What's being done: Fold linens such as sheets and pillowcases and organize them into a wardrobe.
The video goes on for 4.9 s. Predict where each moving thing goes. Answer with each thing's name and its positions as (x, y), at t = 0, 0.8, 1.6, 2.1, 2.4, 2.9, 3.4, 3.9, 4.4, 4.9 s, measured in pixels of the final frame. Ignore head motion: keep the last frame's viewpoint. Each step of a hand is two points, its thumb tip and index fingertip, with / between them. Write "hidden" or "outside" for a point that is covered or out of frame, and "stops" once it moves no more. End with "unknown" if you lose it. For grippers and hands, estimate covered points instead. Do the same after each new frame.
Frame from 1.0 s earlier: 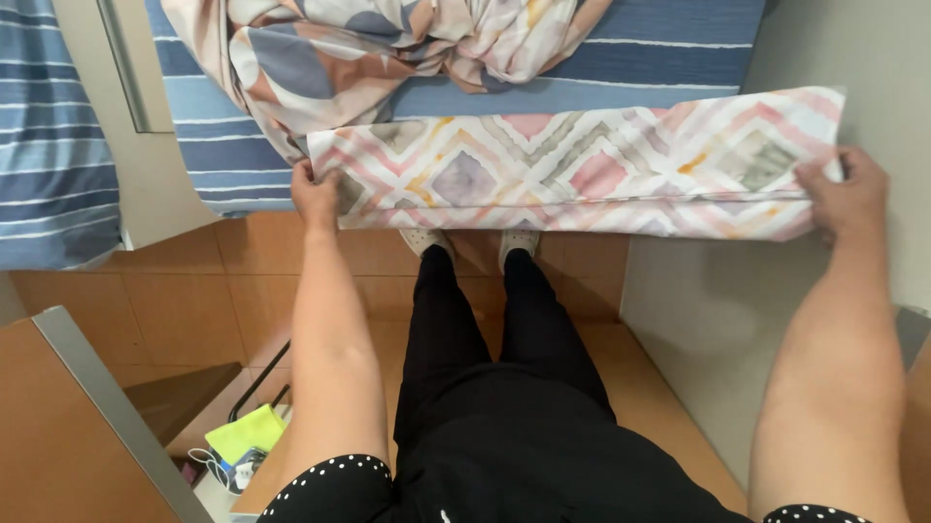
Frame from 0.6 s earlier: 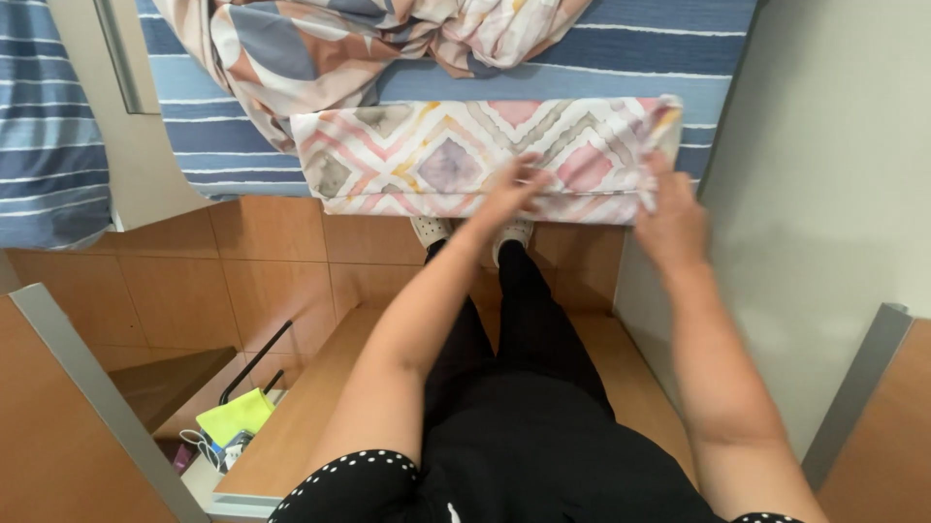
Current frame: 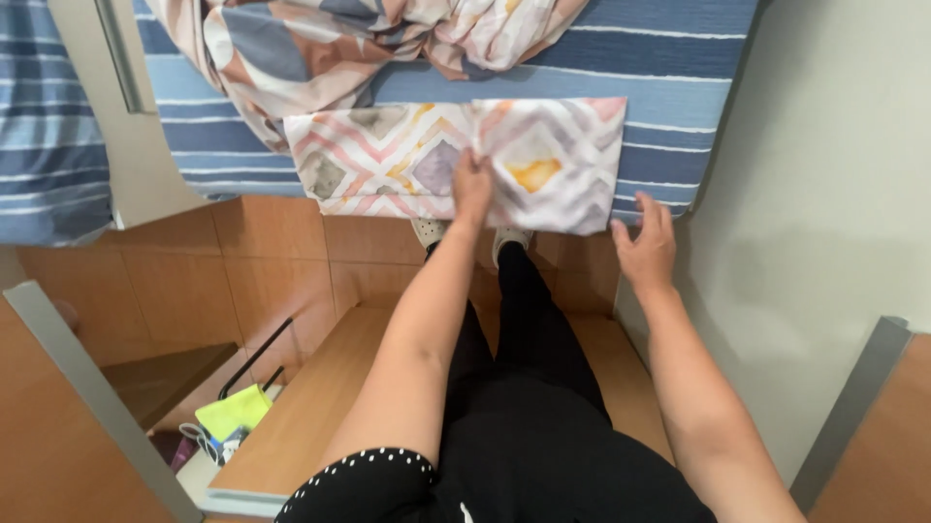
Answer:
pastel geometric patterned pillowcase: (465, 163) (459, 166) (436, 132) (427, 122) (417, 128) (428, 102) (431, 110) (430, 110) (458, 98) (393, 168)
left hand: (487, 158)/(479, 145) (410, 170)/(407, 163) (426, 190)/(433, 162) (462, 175)/(472, 151) (383, 195)/(409, 178) (415, 132)/(398, 135) (386, 146)/(371, 152) (371, 113)/(326, 118) (397, 115)/(370, 107) (409, 213)/(376, 191)
right hand: (614, 224)/(638, 193) (513, 154)/(497, 109) (454, 84)/(442, 64) (471, 72)/(447, 61) (395, 96)/(373, 63) (409, 51)/(413, 30) (366, 64)/(367, 31) (383, 54)/(374, 23) (557, 55)/(559, 25) (500, 109)/(439, 24)

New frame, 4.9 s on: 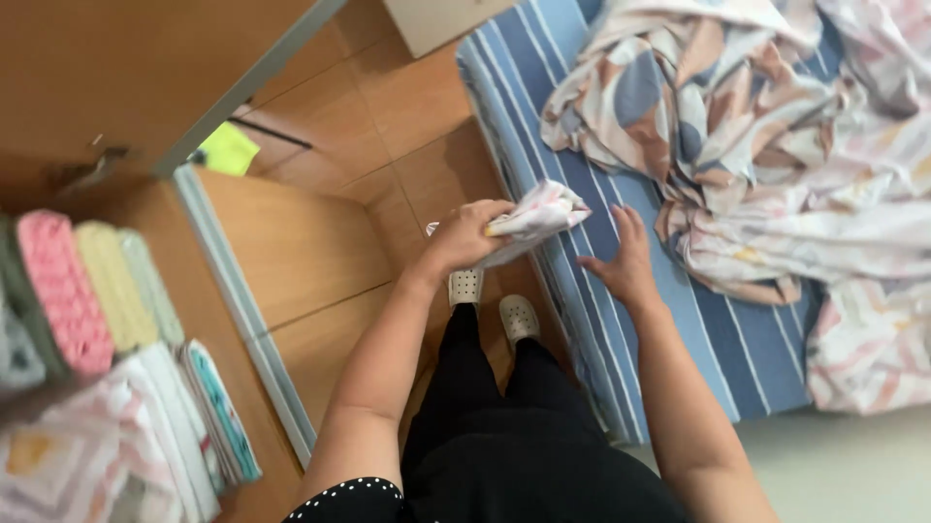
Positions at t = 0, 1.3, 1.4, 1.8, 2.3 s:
pastel geometric patterned pillowcase: (538, 218) outside outside outside outside
left hand: (512, 238)/(517, 210) outside outside outside outside
right hand: (579, 263)/(616, 207) (191, 512)/(176, 460) (169, 499)/(168, 464) (107, 518)/(118, 489) (158, 497)/(156, 467)

